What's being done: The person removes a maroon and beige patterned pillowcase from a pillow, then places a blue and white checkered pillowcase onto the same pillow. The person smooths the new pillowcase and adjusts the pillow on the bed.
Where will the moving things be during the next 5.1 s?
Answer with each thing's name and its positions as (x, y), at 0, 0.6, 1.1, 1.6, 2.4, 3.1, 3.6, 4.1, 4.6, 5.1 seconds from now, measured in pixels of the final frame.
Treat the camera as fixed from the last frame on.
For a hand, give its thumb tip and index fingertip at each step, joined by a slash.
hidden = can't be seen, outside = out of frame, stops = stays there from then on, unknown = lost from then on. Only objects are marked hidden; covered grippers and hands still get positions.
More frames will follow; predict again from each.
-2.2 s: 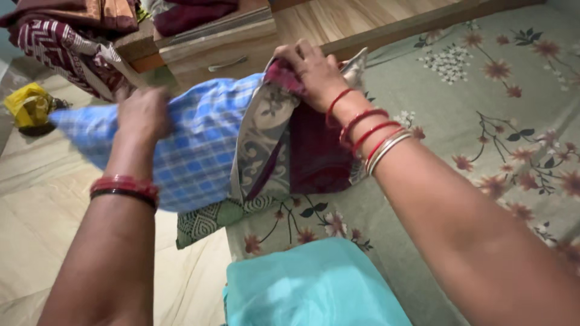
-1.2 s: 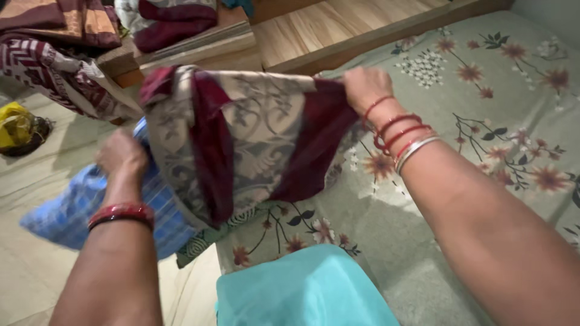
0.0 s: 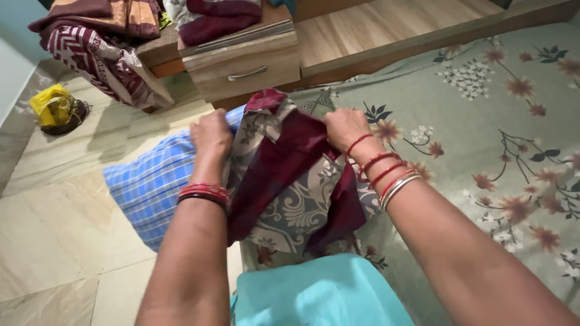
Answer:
maroon and beige patterned pillowcase: (295, 177) (316, 146) (413, 137) stops
blue and white checkered pillow: (186, 181) (185, 147) (201, 127) (201, 184) (207, 190) (221, 182) (220, 183) (227, 121) (261, 129) (259, 125)
left hand: (220, 125)/(226, 120) (130, 89)/(140, 95) (261, 78)/(266, 66) (268, 135)/(263, 99) (252, 131)/(259, 116) (253, 159)/(210, 130) (254, 165)/(222, 141) (245, 105)/(231, 87) (264, 129)/(244, 110) (256, 128)/(242, 118)
right hand: (333, 128)/(333, 129) (372, 74)/(374, 79) (324, 48)/(320, 45) (295, 104)/(296, 99) (272, 140)/(290, 109) (278, 150)/(301, 106) (286, 155)/(307, 108) (319, 110)/(331, 79) (329, 123)/(345, 101) (315, 117)/(343, 89)

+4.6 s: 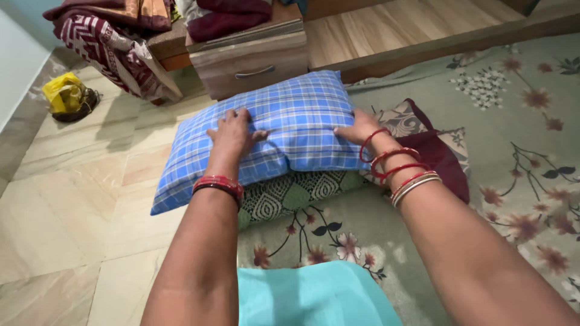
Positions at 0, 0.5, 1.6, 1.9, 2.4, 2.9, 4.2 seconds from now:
maroon and beige patterned pillowcase: (424, 148) (424, 148) (424, 148) (424, 148) (424, 148) (424, 140) (220, 128)
blue and white checkered pillow: (263, 136) (262, 130) (270, 151) (264, 154) (279, 152) (282, 159) (282, 159)
left hand: (268, 135)/(250, 116) (261, 133)/(248, 123) (291, 123)/(279, 107) (284, 111)/(269, 102) (306, 99)/(291, 96) (318, 103)/(312, 89) (107, 9)/(115, 8)
right hand: (334, 131)/(352, 108) (320, 124)/(350, 96) (308, 135)/(321, 106) (312, 125)/(323, 101) (361, 122)/(362, 122) (387, 148)/(388, 144) outside

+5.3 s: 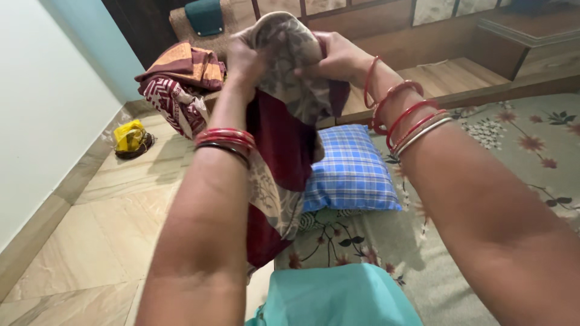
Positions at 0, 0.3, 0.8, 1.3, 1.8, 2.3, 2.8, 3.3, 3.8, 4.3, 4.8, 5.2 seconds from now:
maroon and beige patterned pillowcase: (283, 136) (286, 148) (265, 136) (265, 151) (278, 148) (290, 112) (307, 157) (309, 158) (324, 153) (326, 156) (316, 161) (326, 160)
left hand: (284, 41)/(280, 40) (286, 55)/(282, 59) outside/(247, 2) (244, 61)/(230, 18) (303, 53)/(288, 31) (208, 34)/(197, 36) (275, 91)/(263, 60) (282, 91)/(282, 76) (306, 39)/(306, 32) (311, 53)/(313, 44) (219, 140)/(211, 134) (317, 103)/(311, 96)
right hand: (297, 70)/(295, 49) (300, 70)/(295, 52) (302, 112)/(306, 106) (301, 53)/(293, 59) (296, 56)/(298, 35) (337, 99)/(338, 90) (335, 85)/(332, 71) (362, 81)/(348, 67) (317, 36)/(323, 40) (319, 30)/(321, 25) (385, 7)/outside (340, 9)/(345, 8)

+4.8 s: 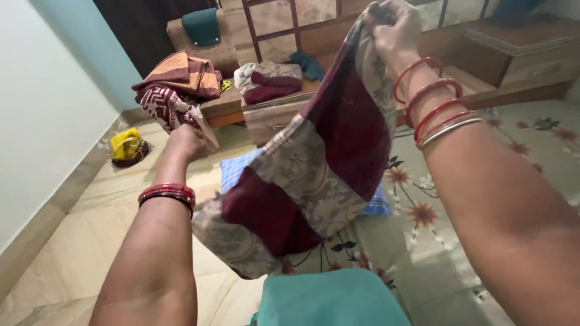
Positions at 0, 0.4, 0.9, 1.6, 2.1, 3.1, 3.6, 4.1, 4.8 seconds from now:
maroon and beige patterned pillowcase: (304, 168) (313, 166) (305, 157) (318, 150) (315, 140) (339, 132) (330, 152) (278, 106) (270, 129)
left hand: (209, 147)/(201, 141) (306, 111)/(299, 103) (261, 112)/(258, 122) (278, 138)/(275, 117) (207, 148)/(212, 137) (309, 32)/(302, 21) (324, 40)/(333, 55) outside (173, 54)/(171, 63)
right hand: (370, 19)/(370, 11) (326, 20)/(331, 19) (351, 20)/(355, 14) (344, 42)/(337, 39) (381, 45)/(371, 39) outside/(325, 5) outside/(327, 10) (284, 66)/(287, 65) (323, 70)/(331, 62)

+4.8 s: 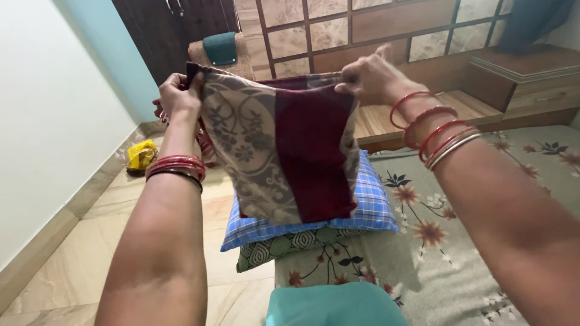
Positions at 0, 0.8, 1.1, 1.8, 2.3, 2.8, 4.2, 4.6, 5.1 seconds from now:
maroon and beige patterned pillowcase: (285, 145) (298, 162) (300, 170) (321, 137) (307, 151) (300, 140) (311, 141) (299, 139) (300, 116)
left hand: (200, 75)/(197, 83) (224, 114)/(229, 110) (222, 113)/(226, 113) (311, 75)/(302, 57) (307, 72)/(295, 63) (283, 56)/(264, 41) (256, 120)/(263, 115) (246, 105)/(259, 86) (247, 84)/(258, 75)
right hand: (338, 91)/(346, 84) (352, 78)/(339, 67) (360, 93)/(338, 90) (315, 69)/(307, 68) (303, 87)/(308, 50) (305, 132)/(300, 122) (335, 111)/(330, 105) (337, 94)/(326, 88) (329, 77)/(321, 76)

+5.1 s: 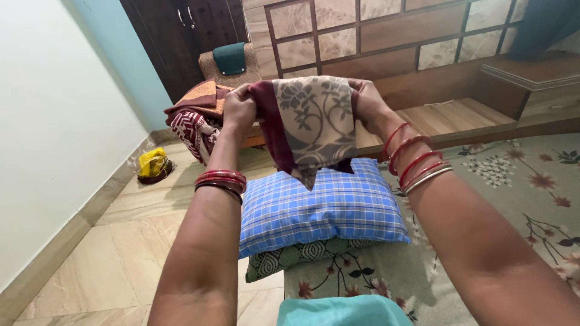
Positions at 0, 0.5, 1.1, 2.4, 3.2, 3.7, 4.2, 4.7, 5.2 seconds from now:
maroon and beige patterned pillowcase: (306, 125) (306, 114) (314, 125) (294, 102) (298, 75) (309, 105) (297, 96) (296, 113) (298, 101)
left hand: (255, 94)/(265, 86) (239, 81)/(252, 74) (288, 107)/(282, 89) (286, 107)/(304, 105) (296, 92)/(312, 91) (276, 94)/(283, 103) (278, 96)/(258, 89) (278, 109)/(272, 101) (285, 111)/(282, 92)
right hand: (334, 88)/(327, 86) (347, 66)/(329, 55) (337, 107)/(336, 70) (293, 76)/(292, 66) (313, 45)/(302, 46) (324, 89)/(334, 74) (319, 94)/(326, 82) (311, 118)/(309, 112) (322, 138)/(326, 121)

